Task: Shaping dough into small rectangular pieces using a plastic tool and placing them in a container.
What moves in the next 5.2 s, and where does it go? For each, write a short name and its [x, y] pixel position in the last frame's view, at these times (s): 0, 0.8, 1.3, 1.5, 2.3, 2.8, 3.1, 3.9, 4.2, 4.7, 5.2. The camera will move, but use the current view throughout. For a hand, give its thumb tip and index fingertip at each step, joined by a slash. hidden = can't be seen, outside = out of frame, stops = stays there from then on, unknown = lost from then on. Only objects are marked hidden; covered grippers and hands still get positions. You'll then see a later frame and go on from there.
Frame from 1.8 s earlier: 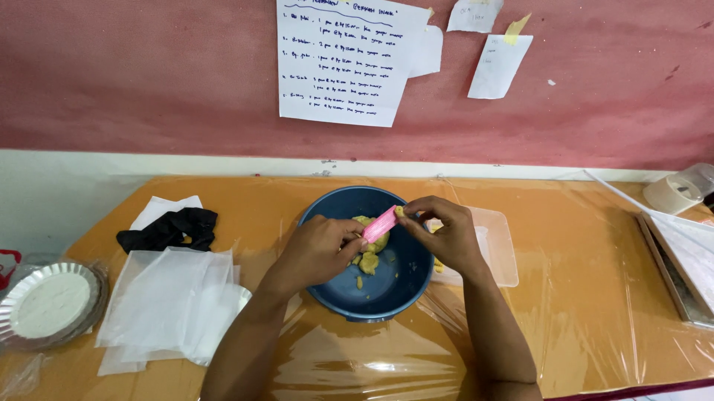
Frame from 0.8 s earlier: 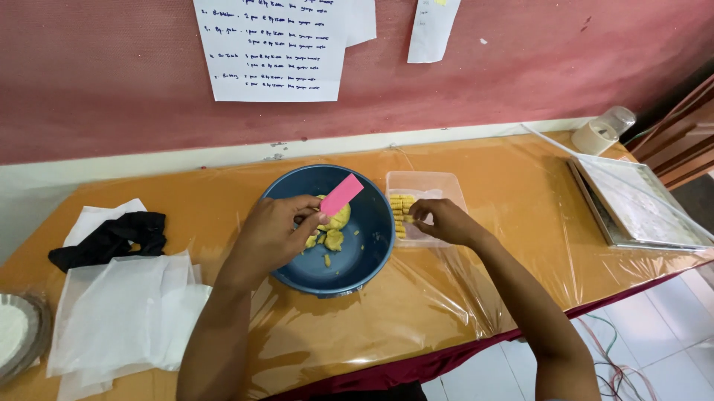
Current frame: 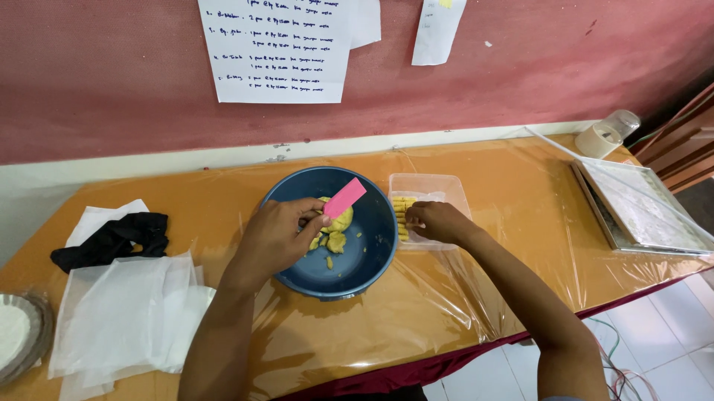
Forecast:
pink ridged plastic paddle: [344, 198] [342, 199] [342, 198] [342, 198] [340, 197] [339, 196] [342, 186] [319, 167] [311, 161] [308, 170] [318, 181]
soft yellow dough portion: [336, 242] [336, 242] [336, 242] [336, 242] [336, 242] [336, 242] [336, 242] [329, 245] [325, 238] [332, 200] [332, 204]
left hand: [325, 215]/[331, 209] [324, 215]/[330, 210] [323, 215]/[329, 209] [323, 215]/[329, 208] [322, 214]/[324, 208] [320, 215]/[322, 208] [324, 203]/[328, 198] [314, 190]/[314, 184] [300, 180]/[306, 177] [338, 206]/[310, 201] [338, 209]/[322, 207]
right hand: [414, 230]/[410, 224] [418, 224]/[414, 220] [416, 224]/[412, 222] [414, 223]/[411, 223] [414, 229]/[413, 226] [416, 227]/[414, 225] [416, 199]/[413, 196] [336, 243]/[329, 240] [335, 241]/[330, 232] [340, 208]/[341, 192] [342, 211]/[339, 198]

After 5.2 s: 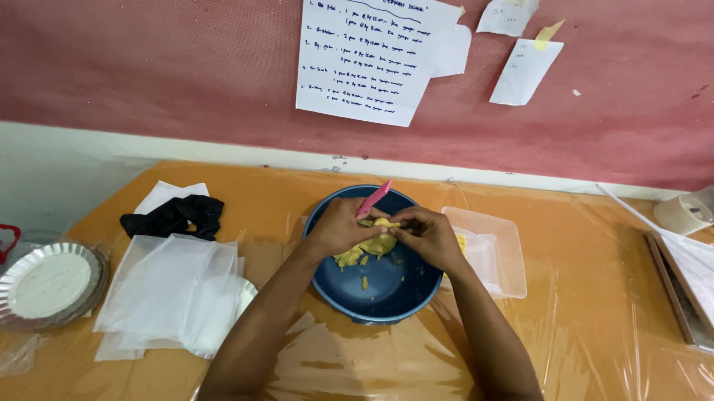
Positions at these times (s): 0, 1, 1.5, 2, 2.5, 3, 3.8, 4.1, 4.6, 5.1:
pink ridged plastic paddle: [374, 198] [359, 189] [349, 180] [367, 196] [368, 203] [372, 202] [366, 197] [364, 194] [363, 190] [328, 171]
soft yellow dough portion: [385, 224] [389, 221] [416, 210] [401, 211] [398, 220] [396, 221] [393, 220] [393, 223] [390, 224] [420, 223]
left hand: [387, 229]/[372, 224] [377, 220]/[347, 221] [369, 206]/[348, 208] [390, 228]/[389, 203] [387, 225]/[383, 217] [388, 227]/[359, 231] [393, 228]/[364, 228] [394, 227]/[357, 225] [391, 230]/[359, 223] [370, 205]/[329, 206]
right hand: [390, 232]/[389, 219] [395, 226]/[403, 217] [413, 209]/[421, 206] [401, 220]/[407, 209] [395, 231]/[397, 215] [393, 230]/[395, 215] [395, 226]/[395, 214] [394, 233]/[395, 218] [393, 235]/[394, 229] [414, 225]/[415, 218]

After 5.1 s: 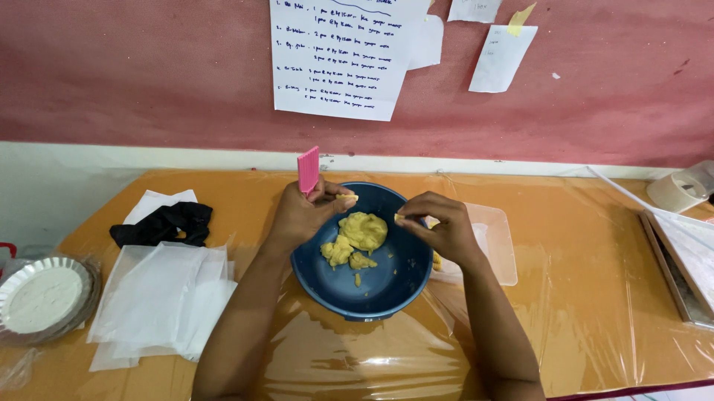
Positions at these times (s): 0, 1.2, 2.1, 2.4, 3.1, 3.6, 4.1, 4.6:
pink ridged plastic paddle: [308, 170] [364, 186] [384, 212] [399, 213] [399, 214] [399, 215] [398, 216] [400, 225]
soft yellow dough portion: [398, 217] [418, 196] [394, 211] [401, 216] [400, 215] [404, 213] [403, 215] [405, 223]
left hand: [352, 202]/[311, 205] [366, 205]/[356, 196] [381, 226]/[377, 223] [386, 229]/[384, 223] [385, 227]/[383, 228] [385, 228]/[384, 229] [386, 229]/[384, 228] [390, 238]/[384, 243]
right hand: [399, 219]/[398, 213] [421, 202]/[428, 182] [398, 207]/[396, 200] [402, 207]/[418, 185] [404, 201]/[394, 218] [403, 205]/[390, 210] [410, 201]/[395, 213] [410, 203]/[391, 227]

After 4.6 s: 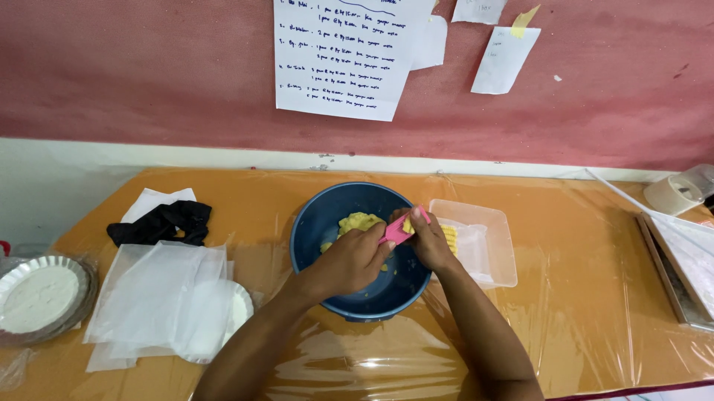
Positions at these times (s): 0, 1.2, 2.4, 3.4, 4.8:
right hand: [413, 205]/[393, 229] [408, 214]/[405, 239] [403, 221]/[402, 246] [393, 224]/[398, 248] [400, 224]/[395, 248]

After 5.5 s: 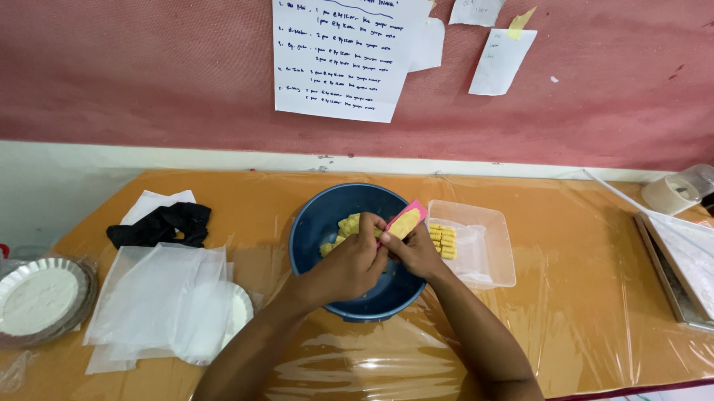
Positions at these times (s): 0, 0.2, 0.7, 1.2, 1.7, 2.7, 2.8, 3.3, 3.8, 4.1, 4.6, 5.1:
pink ridged plastic paddle: [404, 223] [404, 222] [405, 224] [404, 217] [414, 223] [372, 198] [371, 201] [370, 208] stops
soft yellow dough portion: [405, 223] [405, 222] [406, 224] [405, 218] [416, 223] [376, 202] [375, 205] [375, 211] [374, 210] [373, 213] stops
left hand: [385, 244]/[386, 234] [384, 243]/[384, 232] [386, 245]/[386, 233] [386, 241]/[386, 233] [394, 248]/[393, 237] [379, 216]/[372, 186] [381, 217]/[373, 188] [383, 222]/[374, 215] [378, 214]/[371, 204] stops
right hand: [382, 232]/[385, 243] [384, 232]/[385, 244] [388, 233]/[388, 251] [400, 234]/[394, 237] [393, 224]/[394, 241] [385, 221]/[376, 219] [387, 222]/[375, 219] [390, 222]/[380, 230] stops

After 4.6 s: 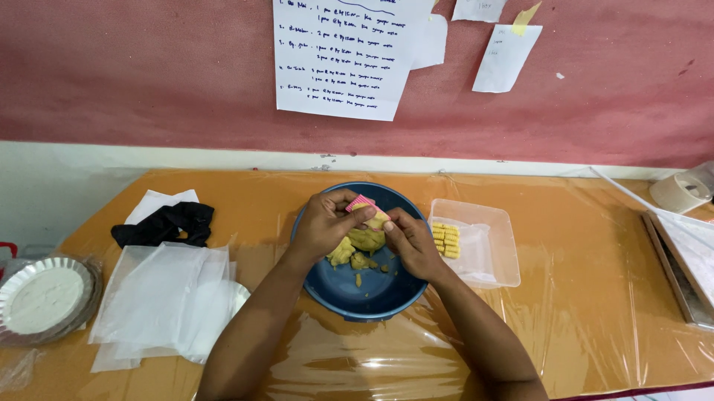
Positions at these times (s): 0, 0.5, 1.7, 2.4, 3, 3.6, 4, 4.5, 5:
pink ridged plastic paddle: [367, 212] [367, 209] [367, 210] [368, 211] [369, 213] [374, 205] stops
soft yellow dough portion: [371, 216] [370, 213] [372, 214] [371, 214] [370, 215] [375, 205] stops
left hand: [376, 208]/[372, 207] [378, 209]/[371, 207] [377, 203]/[373, 194] [370, 196]/[365, 199] [363, 195]/[364, 204] [370, 199]/[362, 198] [375, 200]/[370, 194] [367, 194]/[369, 194] [366, 195]/[365, 190]
right hand: [387, 222]/[377, 230] [388, 220]/[378, 229] [388, 221]/[377, 228] [388, 221]/[377, 226] [386, 222]/[377, 228] [394, 215]/[382, 221] [397, 211]/[385, 217] [397, 212]/[385, 218] [392, 216]/[382, 222]

